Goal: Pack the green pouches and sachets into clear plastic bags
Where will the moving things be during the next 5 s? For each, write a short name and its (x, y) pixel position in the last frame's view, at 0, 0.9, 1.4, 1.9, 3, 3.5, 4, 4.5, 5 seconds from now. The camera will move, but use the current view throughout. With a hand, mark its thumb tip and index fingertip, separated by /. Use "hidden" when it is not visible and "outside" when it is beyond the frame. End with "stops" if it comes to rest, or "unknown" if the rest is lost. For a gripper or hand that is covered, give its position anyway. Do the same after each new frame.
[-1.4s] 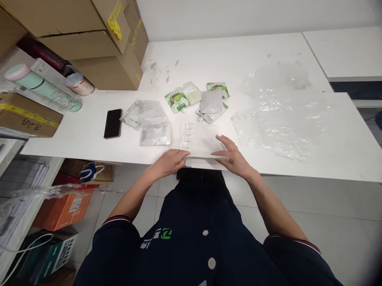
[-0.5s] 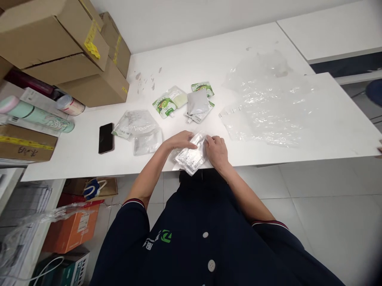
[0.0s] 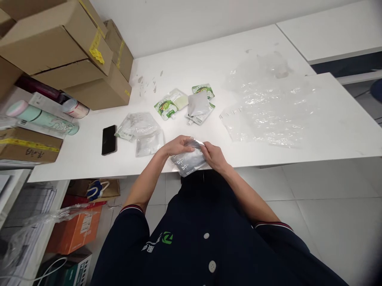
silver sachet in clear plastic bag: (190, 159) (161, 138) stops
silver-backed sachet: (199, 104) (199, 104) (199, 104) (199, 104) hidden (196, 104) (218, 75) (204, 153) (205, 152)
clear plastic bag: (260, 123) (260, 123) (259, 120) (246, 119) (160, 123) (168, 132) (183, 129) (202, 136) (203, 140)
left hand: (197, 151)/(198, 146) (181, 130)/(180, 129) (181, 130)/(181, 127) (208, 130)/(207, 122) (144, 125)/(155, 122) (156, 118)/(161, 123) (174, 114)/(177, 121) (182, 137)/(181, 132) (193, 171)/(187, 151)
right hand: (201, 146)/(201, 149) (182, 137)/(181, 135) (262, 121)/(264, 119) (249, 124)/(242, 123) unknown

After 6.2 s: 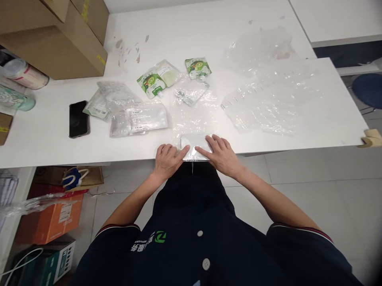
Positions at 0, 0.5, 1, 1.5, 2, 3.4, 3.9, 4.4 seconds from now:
silver-backed sachet: (196, 148) (196, 141) (194, 137) (198, 133) (198, 134) (186, 139) (179, 130) (183, 129)
clear plastic bag: (196, 123) (193, 123) (190, 125) (197, 129) (195, 131) (186, 139) (179, 130) (183, 129)
clear plastic bag: (264, 105) (264, 105) (264, 105) (264, 105) (264, 105) (264, 105) (264, 105) (254, 107)
left hand: (181, 156)/(189, 146) (179, 141)/(179, 143) (194, 156)/(193, 139) (183, 131)/(188, 123) (190, 146)/(194, 133) (175, 134)/(171, 128) (169, 131)/(166, 126) (175, 126)/(176, 121)
right hand: (210, 157)/(195, 147) (213, 141)/(209, 140) (205, 132)/(206, 120) (215, 131)/(214, 135) (195, 128)/(195, 112) (171, 124)/(174, 122) (216, 111)/(219, 103) (280, 97)/(266, 101)

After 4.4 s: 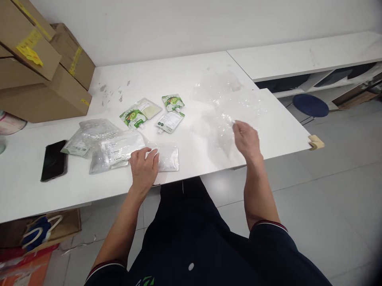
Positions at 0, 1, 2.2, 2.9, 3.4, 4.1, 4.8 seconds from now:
green and white spouted pouch: (171, 121) (186, 133) (199, 147) (200, 143) (203, 130) (204, 128) (187, 126)
clear plastic bag: (222, 131) (200, 145) (204, 133) (202, 131) (203, 126) (204, 127) (187, 126)
left hand: (157, 156)/(158, 151) (168, 127)/(167, 123) (189, 143)/(191, 144) (185, 146)/(195, 141) (189, 132)/(196, 124) (190, 130)/(198, 123) (192, 137)/(188, 124)
right hand: (237, 124)/(230, 126) (213, 137)/(210, 129) (209, 150)/(204, 146) (206, 154)/(201, 141) (209, 126)/(210, 122) (214, 132)/(212, 123) (194, 119)/(194, 119)

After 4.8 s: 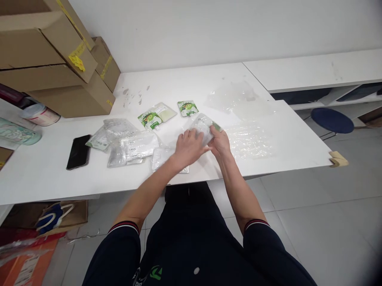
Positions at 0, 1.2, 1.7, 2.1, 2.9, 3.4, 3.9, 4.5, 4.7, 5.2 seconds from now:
green and white spouted pouch: (203, 129) hidden (179, 137) stops
green and white spouted pouch: (187, 108) (187, 108) (188, 105) (186, 95) (165, 90) (216, 150) (216, 151) (218, 160) (221, 165) (222, 156)
clear plastic bag: (203, 129) hidden (179, 137) stops
clear plastic bag: (249, 141) (249, 141) (253, 138) (250, 132) (215, 127) (220, 138) (226, 137) (222, 139) (223, 144) (221, 139)
right hand: (210, 123)/(210, 123) (217, 152)/(219, 138) (245, 160)/(235, 154) (286, 116)/(278, 113) (236, 145)/(239, 143) (242, 159)/(247, 162) (226, 167)/(225, 150) (230, 177)/(224, 160) (232, 181)/(227, 166) (235, 157)/(231, 157)

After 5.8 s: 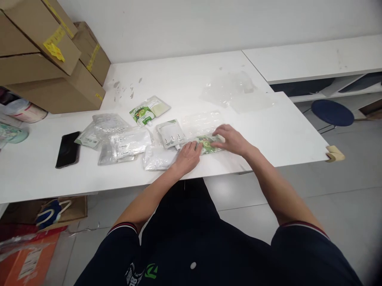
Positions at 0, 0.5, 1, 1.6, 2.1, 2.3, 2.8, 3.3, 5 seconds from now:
green and white spouted pouch: (207, 144) (211, 148) (211, 145) (213, 148) (209, 153) (208, 149) (210, 142) (210, 143) (206, 148)
clear plastic bag: (203, 131) (210, 143) (211, 143) (213, 146) (209, 153) (208, 149) (210, 142) (210, 143) (206, 148)
clear plastic bag: (227, 89) (227, 89) (227, 89) (227, 89) (227, 89) (227, 89) (227, 89) (220, 95) (196, 112)
left hand: (197, 153)/(202, 144) (198, 154)/(202, 150) (205, 147)/(201, 144) (218, 143)/(210, 139) (219, 144)/(217, 144) (215, 134)/(211, 131) (202, 142)/(201, 141) (204, 144)/(202, 142) unknown
right hand: (211, 144)/(210, 135) (229, 143)/(229, 145) (218, 133)/(226, 123) (232, 128)/(232, 130) (217, 143)/(215, 136) (219, 134)/(215, 140) (214, 117)/(216, 118) (234, 93)/(229, 93) (209, 136)/(199, 133)

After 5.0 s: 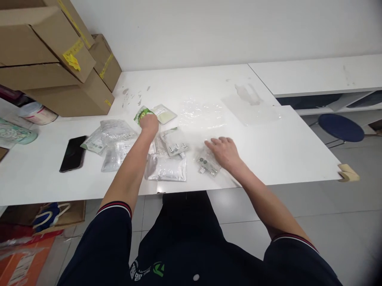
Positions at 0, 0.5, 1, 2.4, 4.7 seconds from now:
green and white spouted pouch: hidden (200, 137) (208, 131) (201, 126) (215, 126)
clear plastic bag: (203, 123) (201, 118) (209, 116) (205, 114) (218, 123)
right hand: (215, 147)/(204, 143) (218, 143)/(212, 142) (215, 143)/(223, 125) (205, 127)/(205, 122) unknown

